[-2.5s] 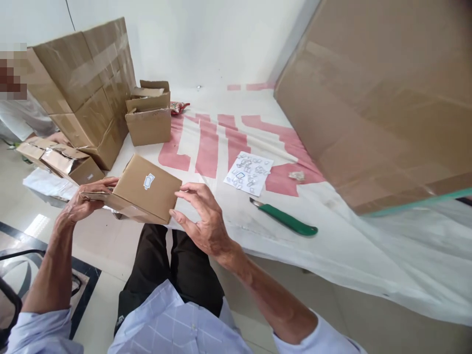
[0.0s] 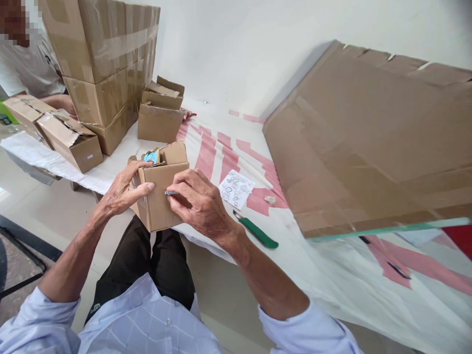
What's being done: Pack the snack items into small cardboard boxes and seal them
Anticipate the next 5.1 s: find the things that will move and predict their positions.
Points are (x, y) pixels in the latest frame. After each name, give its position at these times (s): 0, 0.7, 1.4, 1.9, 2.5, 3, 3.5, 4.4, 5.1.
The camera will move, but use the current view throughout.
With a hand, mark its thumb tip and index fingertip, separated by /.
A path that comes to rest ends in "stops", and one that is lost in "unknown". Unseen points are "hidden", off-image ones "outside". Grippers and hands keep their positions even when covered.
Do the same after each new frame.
small white and blue sticker: (170, 193) (170, 192) (169, 194) (169, 194) (168, 193) (163, 187) (225, 175) (247, 188) (248, 191)
left hand: (154, 185)/(156, 167) (154, 185)/(154, 169) (154, 187)/(155, 170) (155, 187)/(156, 170) (153, 185)/(157, 169) (150, 179)/(154, 166) (152, 174)/(150, 162) (148, 175)/(150, 161) (154, 183)/(154, 169)
right hand: (172, 193)/(164, 196) (171, 194)/(164, 195) (170, 188)/(169, 199) (172, 187)/(167, 195) (171, 188)/(169, 196) (164, 182)/(163, 192) (231, 174)/(225, 178) (244, 187)/(249, 192) (247, 184)/(249, 193)

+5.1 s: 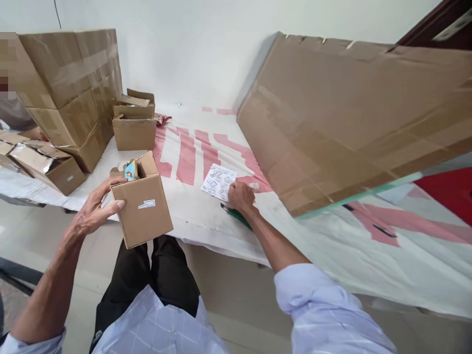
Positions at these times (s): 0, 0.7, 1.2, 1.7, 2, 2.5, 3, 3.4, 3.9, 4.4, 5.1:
small open cardboard box: (142, 204) (150, 200) (167, 205) (165, 209) (170, 208) (186, 207) (174, 213) (175, 210) (166, 201) (171, 207) (171, 207)
blue snack pouch: (131, 171) (131, 171) (131, 171) (131, 171) (131, 171) (131, 171) (131, 171) (177, 208) (214, 163) (195, 144) (163, 139)
left hand: (128, 200)/(130, 184) (155, 221)/(146, 197) (149, 215)/(151, 204) (145, 239)/(153, 236) (150, 240)/(158, 235) (166, 247)/(147, 196) (151, 236)/(138, 188) (149, 232)/(136, 186) (146, 222)/(129, 175) (154, 193)/(148, 155) (142, 147)/(138, 142)
right hand: (228, 180)/(231, 189) (170, 238)/(183, 193) (184, 236)/(194, 190) (200, 229)/(201, 188) (197, 225)/(182, 218) (214, 223)/(209, 220) (195, 219)/(187, 204) (190, 206)/(186, 211) (245, 165)/(247, 174) (245, 140)/(224, 147) (188, 140)/(184, 137)

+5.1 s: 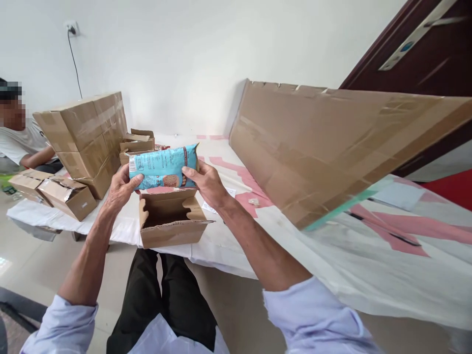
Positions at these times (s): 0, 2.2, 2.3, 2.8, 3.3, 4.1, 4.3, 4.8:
small open cardboard box: (172, 219) (138, 174) (138, 169) (141, 165) stops
small taped cardboard box: (69, 198) (69, 198) (69, 198) (69, 198) (73, 202) (91, 210) (125, 211) (151, 210)
left hand: (146, 175)/(143, 171) (151, 187)/(130, 173) (149, 184)/(130, 172) (137, 182)/(130, 170) (89, 203)/(81, 202) (71, 206)/(66, 207) (101, 220)/(96, 211) (130, 236)/(121, 205)
right hand: (180, 168)/(178, 166) (157, 166)/(157, 168) (159, 180)/(160, 177) (203, 217)/(200, 210) (235, 229)/(235, 221) (237, 232)/(238, 226) (232, 229)/(234, 224) (234, 234)/(235, 230)

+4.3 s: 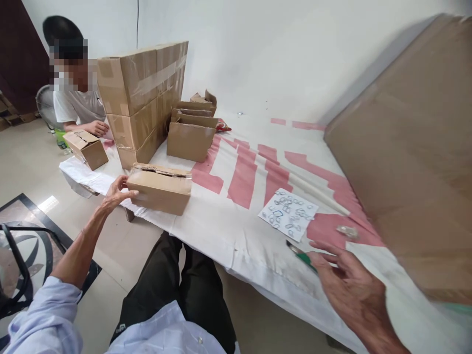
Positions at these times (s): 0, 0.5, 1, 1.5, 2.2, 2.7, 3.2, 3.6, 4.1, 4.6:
small taped cardboard box: (160, 188) (191, 195) (200, 195) (202, 197) (204, 199) (205, 199) (206, 199) (207, 200) (210, 201) (211, 201)
small white sticker: hidden hidden (190, 192) hidden hidden hidden (208, 196) (209, 197) (212, 198) (214, 198)
left hand: (136, 192)/(131, 180) (163, 216)/(159, 181) (191, 223)/(176, 185) (202, 224)/(187, 187) (206, 225)/(192, 187) (206, 226)/(194, 187) (205, 225)/(193, 189) (205, 224)/(195, 189) stops
right hand: (309, 252)/(310, 246) (309, 258)/(307, 252) (237, 216)/(224, 208) (206, 189)/(205, 194) (206, 191)/(204, 196) (210, 190)/(206, 194) (214, 191)/(207, 195) (216, 191)/(209, 196) (218, 192)/(212, 198) (219, 192)/(209, 195)

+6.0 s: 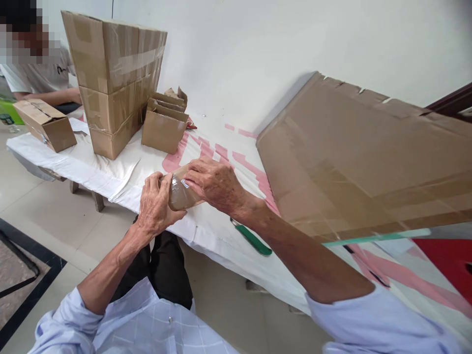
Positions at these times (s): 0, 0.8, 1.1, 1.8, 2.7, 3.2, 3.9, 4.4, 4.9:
right hand: (185, 177)/(185, 181) (189, 174)/(185, 178) (188, 176)/(187, 180) (187, 177)/(186, 182) (189, 180)/(186, 187) (191, 179)/(188, 185) (197, 175)/(189, 179) (191, 177)/(187, 181) (193, 179)/(189, 185)

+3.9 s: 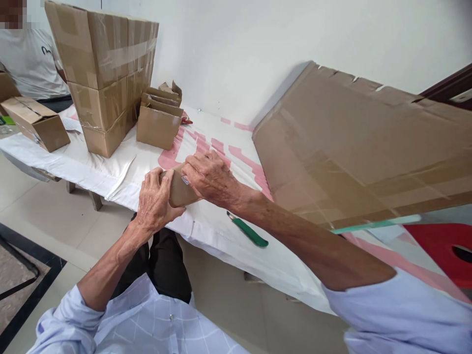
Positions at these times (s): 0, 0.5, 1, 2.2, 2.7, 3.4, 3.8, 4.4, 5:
small taped cardboard box: (184, 184) (183, 183) (183, 182) hidden (148, 173) (159, 178) (165, 183) (172, 198) (172, 192)
small white sticker: (185, 180) (185, 180) (186, 181) (271, 204) (244, 194) (237, 197) hidden hidden hidden
right hand: (191, 171)/(184, 175) (185, 173)/(182, 177) (187, 175)/(183, 181) (268, 202)/(269, 210) (243, 195)/(242, 197) (238, 200)/(235, 201) (234, 189)/(232, 191) (201, 218)/(194, 219) (228, 205)/(225, 203)

